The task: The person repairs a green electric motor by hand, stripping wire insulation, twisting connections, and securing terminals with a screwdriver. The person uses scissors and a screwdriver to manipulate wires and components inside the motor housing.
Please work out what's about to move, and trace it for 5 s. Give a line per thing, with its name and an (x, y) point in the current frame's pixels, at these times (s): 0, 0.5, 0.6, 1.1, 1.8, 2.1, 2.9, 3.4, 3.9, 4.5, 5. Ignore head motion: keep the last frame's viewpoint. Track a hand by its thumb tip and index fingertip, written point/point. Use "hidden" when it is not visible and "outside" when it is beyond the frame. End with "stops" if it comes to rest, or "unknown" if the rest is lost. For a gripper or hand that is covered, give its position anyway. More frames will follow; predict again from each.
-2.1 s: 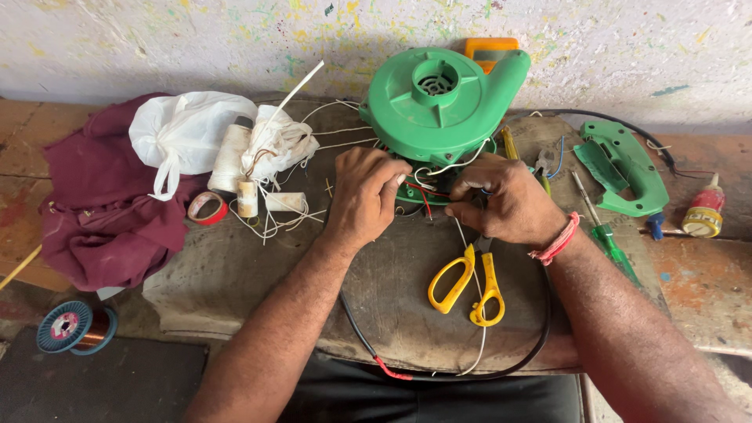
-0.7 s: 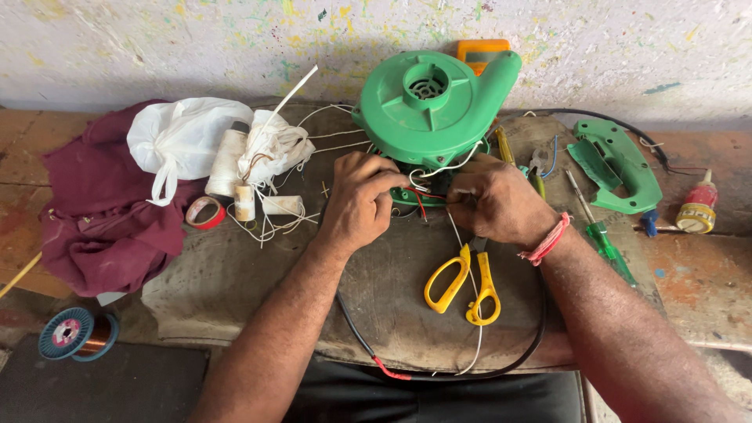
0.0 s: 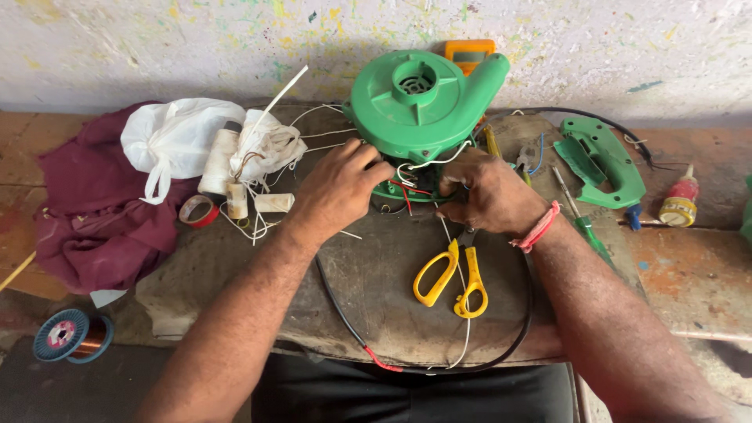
green electric blower motor: (421, 115) (422, 113) (425, 113) (416, 115) (403, 110) (401, 111) (396, 117) (404, 110) stops
left hand: (368, 182)/(390, 171) (375, 179)/(383, 169) (375, 181)/(384, 169) (374, 182)/(383, 168) (376, 186)/(378, 172) (383, 190)/(392, 173) (396, 188)/(396, 176) (394, 188)/(396, 180) (381, 185)/(389, 168) stops
right hand: (443, 215)/(451, 194) (422, 223)/(420, 204) (423, 222)/(410, 206) (411, 210)/(405, 200) (411, 199)/(405, 185) (422, 185)/(414, 175) (408, 219)/(427, 196) (416, 190)/(427, 192) (418, 212)/(422, 204) (393, 205)/(390, 196) (398, 190)/(401, 189)

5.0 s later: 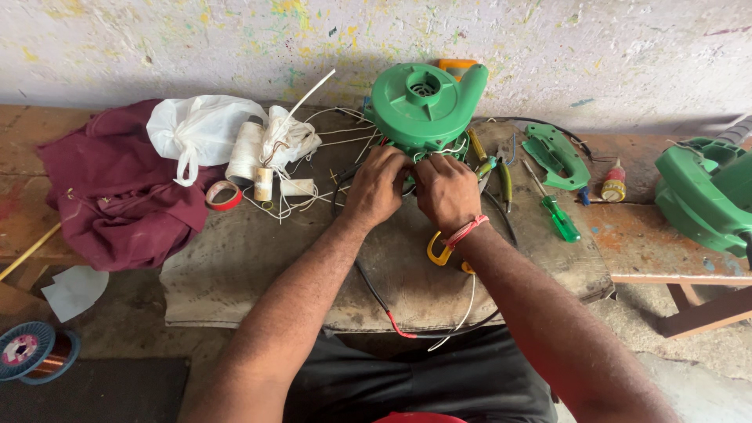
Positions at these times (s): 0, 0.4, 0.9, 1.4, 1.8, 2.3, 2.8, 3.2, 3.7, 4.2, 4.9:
left hand: (401, 173)/(408, 163) (395, 176)/(407, 165) (399, 170)/(410, 144) (400, 172)/(410, 147) (398, 173)/(409, 151) (399, 170)/(412, 149) (407, 179)/(408, 168) (409, 174)/(410, 165) (417, 187)/(420, 176) (420, 198)/(417, 194) (379, 166)/(386, 158)
right hand: (418, 175)/(421, 174) (417, 175)/(423, 170) (419, 183)/(417, 178) (417, 176)/(416, 173) (413, 174)/(415, 166) (413, 180)/(414, 175) (416, 180)/(412, 172) (425, 191)/(425, 185) (426, 187)/(425, 182) (441, 176)/(444, 171) (414, 177)/(418, 165)

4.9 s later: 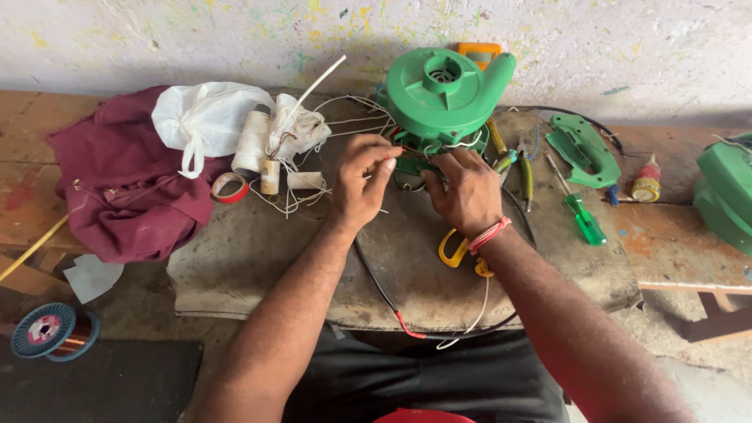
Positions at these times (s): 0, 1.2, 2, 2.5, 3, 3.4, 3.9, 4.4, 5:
left hand: (390, 160)/(397, 153) (400, 167)/(404, 160) (409, 176)/(415, 171) stops
right hand: (427, 174)/(432, 160) (422, 169)/(427, 162) (423, 182)/(423, 174) (424, 172)/(429, 170) (440, 178)/(431, 160) (426, 185)/(428, 176) (434, 184)/(428, 164) (426, 175)/(426, 172) (429, 168)/(423, 179)

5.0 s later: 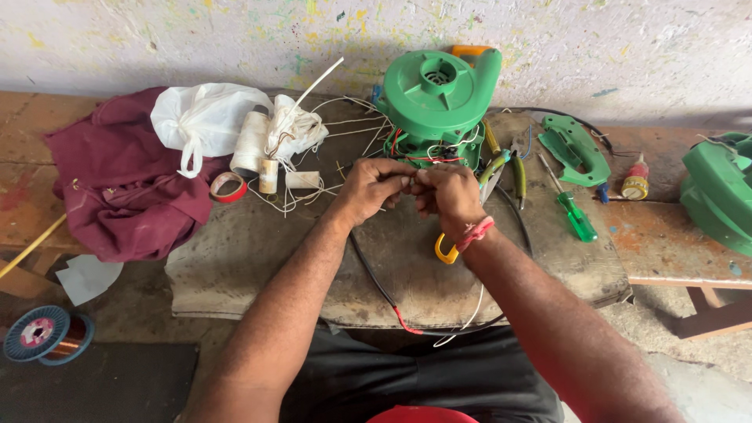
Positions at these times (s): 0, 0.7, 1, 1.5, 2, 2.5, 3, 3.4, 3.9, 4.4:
left hand: (406, 180)/(415, 175) (406, 181)/(414, 176) (406, 182)/(413, 176) (406, 182)/(414, 177) (407, 182)/(414, 176) (407, 184)/(413, 178) (407, 184)/(415, 178) (406, 184)/(412, 180) (427, 191)/(411, 179) (426, 171)/(414, 170)
right hand: (425, 170)/(419, 181) (419, 171)/(428, 174) (430, 168)/(435, 180) (419, 175)/(423, 180) (431, 193)/(423, 177) (423, 173)/(418, 182) (425, 192)/(422, 180) (420, 176)/(417, 190) (529, 123)/(530, 129) (495, 137)/(495, 135)

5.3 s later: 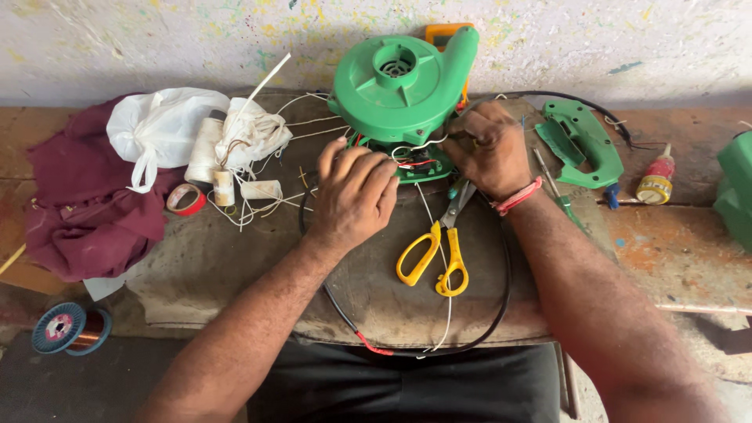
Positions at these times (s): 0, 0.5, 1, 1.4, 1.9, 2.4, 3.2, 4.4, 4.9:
green-handled screwdriver: (562, 202) (562, 202) (562, 202) (562, 202) hidden hidden (580, 193) (411, 125) (408, 117)
left hand: (396, 179)/(393, 165) (392, 170)/(393, 164) (384, 170)/(387, 158) (395, 171)/(399, 161) (394, 199)/(400, 181) (396, 192)/(397, 170) (395, 193)/(393, 174) (392, 184)/(393, 175) (388, 184)/(388, 176)
right hand: (446, 144)/(453, 133) (459, 154)/(462, 141) (459, 156)/(447, 147) (432, 179)/(421, 175) (492, 121)/(498, 108) (504, 104)/(511, 102) (584, 197)/(596, 191) (413, 126)/(416, 100) (390, 108)/(413, 85)

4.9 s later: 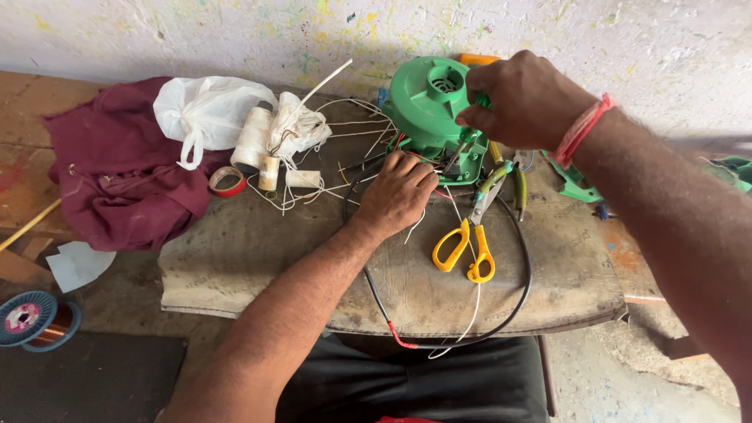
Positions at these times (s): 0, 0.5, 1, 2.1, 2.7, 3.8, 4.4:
green-handled screwdriver: (472, 127) (463, 120) (468, 128) (470, 123) hidden (539, 178) (538, 177)
left hand: (427, 188)/(429, 180) (424, 189)/(426, 184) (426, 188)/(428, 181) (429, 187)/(430, 178) (433, 179)/(435, 166) (439, 177)/(437, 175) (441, 182)/(431, 176)
right hand: (461, 118)/(480, 102) (462, 121)/(453, 109) (463, 119)/(461, 97) (476, 114)/(465, 102) (595, 179)/(599, 172) (542, 195)/(539, 188) (540, 193)/(537, 188)

